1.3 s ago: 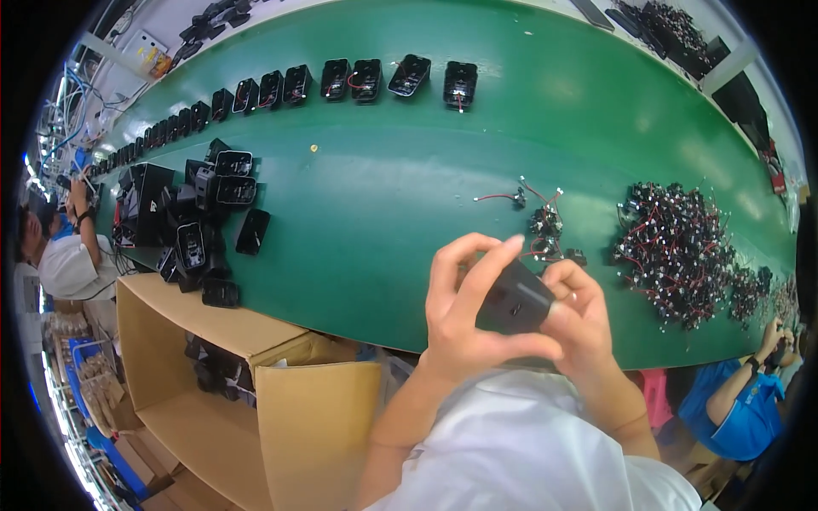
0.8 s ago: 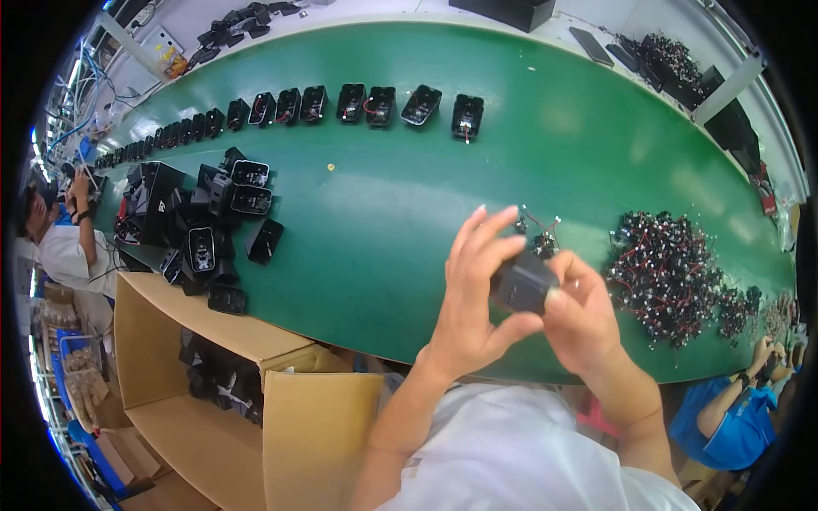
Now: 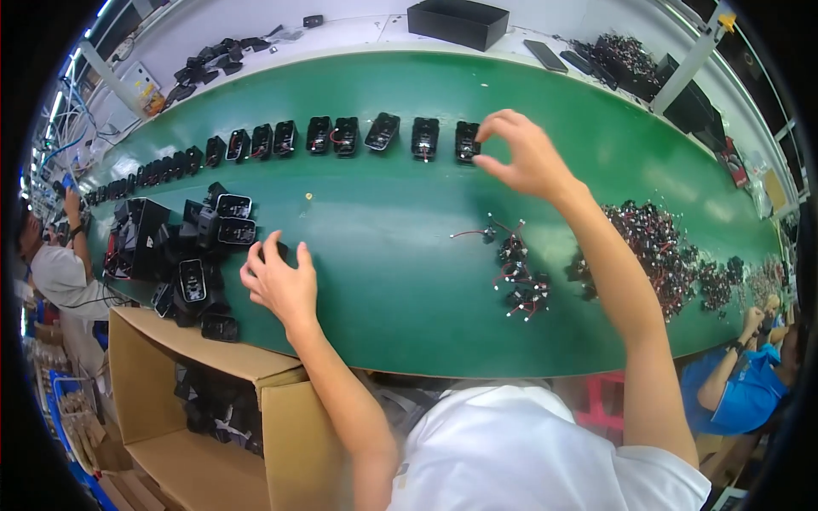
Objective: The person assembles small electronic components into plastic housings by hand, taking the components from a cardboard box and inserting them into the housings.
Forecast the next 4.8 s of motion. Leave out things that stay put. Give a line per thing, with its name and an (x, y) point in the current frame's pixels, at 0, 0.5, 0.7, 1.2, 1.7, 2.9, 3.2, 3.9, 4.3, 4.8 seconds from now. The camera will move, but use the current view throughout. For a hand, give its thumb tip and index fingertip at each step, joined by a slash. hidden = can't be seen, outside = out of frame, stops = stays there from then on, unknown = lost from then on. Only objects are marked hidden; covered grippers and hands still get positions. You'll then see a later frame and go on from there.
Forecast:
black plastic housing: (274, 254) (409, 268) (475, 289) (486, 294) (497, 303) (499, 296) (493, 272) (490, 143) stops
black plastic housing: (235, 231) (235, 231) (235, 231) (235, 231) (235, 231) (235, 231) (235, 231) (329, 240) (459, 266) (502, 284)
small component with red wire: (488, 234) (503, 240) (511, 269) (523, 284) (515, 297) hidden hidden hidden hidden hidden
small component with red wire: hidden hidden hidden hidden hidden hidden hidden hidden (540, 253) (547, 272)
left hand: (303, 251)/(275, 234) (433, 278)/(404, 242) (490, 308)/(479, 260) (506, 327)/(476, 272) (518, 328)/(477, 289) (498, 266)/(477, 252) (475, 245)/(459, 239) (369, 259)/(349, 245) (472, 290)/(445, 238) (520, 313)/(487, 246)
right hand: (480, 159)/(486, 139) (512, 251)/(504, 233) (510, 285)/(511, 261) (524, 299)/(529, 285) (514, 308)/(524, 297) (515, 338)/(509, 313) (512, 305)/(505, 286) (513, 190)/(515, 171) (548, 256)/(553, 243) (551, 275)/(557, 266)

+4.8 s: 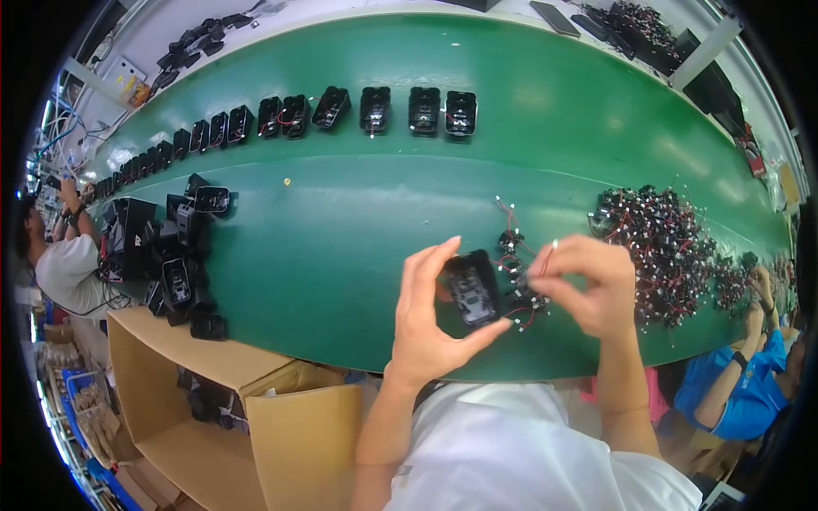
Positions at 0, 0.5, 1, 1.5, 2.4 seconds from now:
black plastic housing: (473, 289) (488, 310) (478, 301) (473, 310) (484, 307)
small component with red wire: (529, 277) (498, 327) (494, 328) (494, 310) (488, 327)
left hand: (497, 319)/(455, 243) (516, 350)/(478, 252) (502, 325)/(460, 261) (499, 305)/(469, 316) (506, 340)/(476, 266)
right hand: (535, 280)/(541, 271) (510, 334)/(509, 328) (512, 333)/(518, 325) (498, 314)/(523, 303) (499, 333)/(495, 316)

